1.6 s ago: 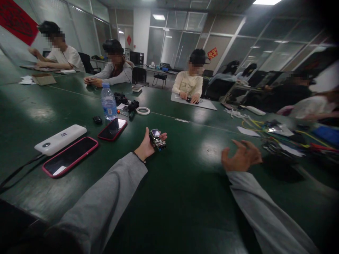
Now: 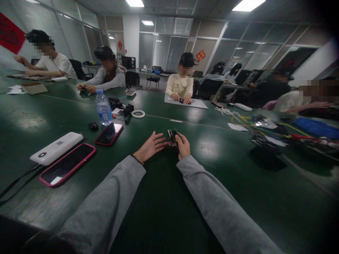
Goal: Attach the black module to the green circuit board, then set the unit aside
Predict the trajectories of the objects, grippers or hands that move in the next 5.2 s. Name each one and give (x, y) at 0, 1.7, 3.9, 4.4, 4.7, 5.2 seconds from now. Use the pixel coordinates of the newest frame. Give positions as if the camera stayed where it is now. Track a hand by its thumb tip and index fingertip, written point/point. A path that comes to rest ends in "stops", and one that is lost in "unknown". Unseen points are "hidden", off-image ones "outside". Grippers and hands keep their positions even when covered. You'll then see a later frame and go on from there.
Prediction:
green circuit board: (173, 138) hidden hidden (268, 156) (251, 148) (154, 140)
black module casing: (268, 158) (268, 158) hidden (264, 158) (248, 150) (153, 142)
left hand: (155, 132)/(163, 135) (154, 132)/(155, 138) (154, 132)/(155, 138) (154, 131)/(154, 138) (148, 129)/(149, 137) (148, 131)/(146, 128)

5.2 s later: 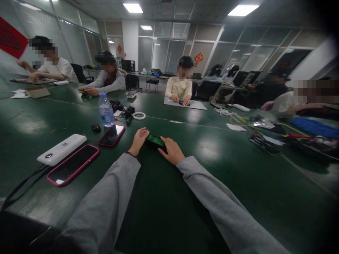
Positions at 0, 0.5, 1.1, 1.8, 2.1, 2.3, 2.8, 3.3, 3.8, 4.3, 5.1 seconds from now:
green circuit board: (155, 140) (158, 142) (160, 143) hidden hidden hidden hidden hidden hidden hidden (161, 144)
black module casing: (155, 143) (162, 142) (164, 143) (165, 141) (164, 141) (163, 141) (163, 140) (162, 140) (159, 141) (162, 142) (180, 132)
left hand: (149, 132)/(147, 129) (152, 135)/(151, 130) (156, 140)/(154, 132) (155, 141)/(154, 131) (154, 143)/(153, 132) (153, 143)/(153, 132) (153, 143)/(153, 133) (153, 143)/(153, 133) (155, 147)/(156, 132) (157, 143)/(157, 133) (155, 138)/(154, 133)
right hand: (160, 148)/(162, 137) (160, 150)/(163, 140) (162, 149)/(164, 140) (164, 148)/(165, 139) (163, 148)/(165, 138) (163, 148)/(164, 138) (163, 148)/(164, 138) (164, 148)/(164, 138) (167, 149)/(163, 137) (160, 151)/(161, 140) (178, 137)/(184, 130)

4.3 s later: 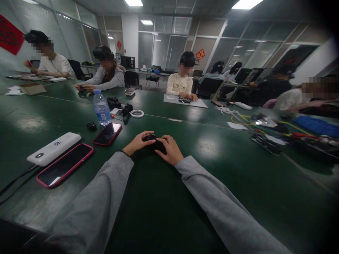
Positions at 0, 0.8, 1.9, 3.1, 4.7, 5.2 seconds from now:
green circuit board: hidden (158, 144) (157, 141) (156, 141) (156, 140) (152, 137)
black module casing: (156, 143) (175, 132) (170, 139) (177, 139) (279, 162) (279, 162)
left hand: (153, 142)/(154, 132) (152, 137)/(151, 132) (151, 140)/(151, 133) (150, 139)/(151, 133) (147, 140)/(150, 132) (145, 141)/(149, 133)
right hand: (157, 151)/(158, 139) (175, 136)/(182, 129) (169, 144)/(171, 135) (179, 141)/(181, 135) unknown

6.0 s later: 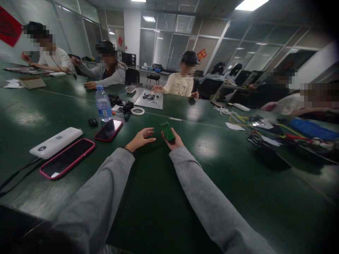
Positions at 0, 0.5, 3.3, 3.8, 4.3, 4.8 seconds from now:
green circuit board: (167, 132) (159, 135) hidden (158, 133) (147, 139) (147, 139)
black module casing: (272, 158) (272, 158) hidden (157, 136) (146, 141) (145, 141)
left hand: (154, 140)/(154, 129) (154, 134)/(153, 127) (147, 127)/(152, 131) (147, 127)/(149, 127) (144, 124)/(149, 128) (139, 124)/(144, 125)
right hand: (171, 128)/(168, 128) (163, 131)/(158, 131) unknown

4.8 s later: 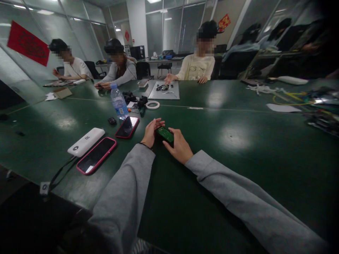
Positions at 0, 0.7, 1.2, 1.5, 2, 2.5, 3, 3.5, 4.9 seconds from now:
green circuit board: (165, 134) (168, 135) (169, 136) (174, 131) (168, 130) stops
black module casing: (164, 137) (167, 137) (168, 138) (173, 132) (167, 132) (177, 126) (169, 130) (175, 125) (190, 132)
left hand: (155, 119)/(160, 119) (166, 128)/(163, 122) (166, 128)/(165, 122) (167, 126)/(164, 118) (165, 124)/(163, 119) (167, 122)/(173, 124) (159, 121)/(173, 122) (154, 121)/(168, 123) (157, 121)/(169, 123)
right hand: (164, 142)/(168, 129) (166, 140)/(170, 129) (166, 144)/(170, 130) (172, 138)/(177, 126) (175, 130)/(179, 126) (176, 133)/(183, 120) (170, 136)/(174, 123) (184, 127)/(180, 119) (194, 138)/(196, 126)

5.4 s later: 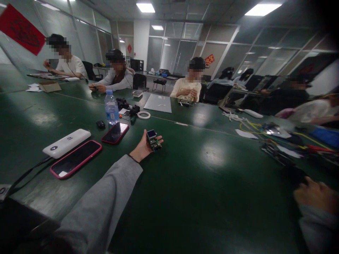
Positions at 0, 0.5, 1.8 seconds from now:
green circuit board: (154, 140) (153, 141) (164, 137)
black module casing: (206, 155) (303, 187) (303, 187)
left hand: (146, 130)/(157, 134) (145, 130)/(157, 133) (153, 132)/(162, 132)

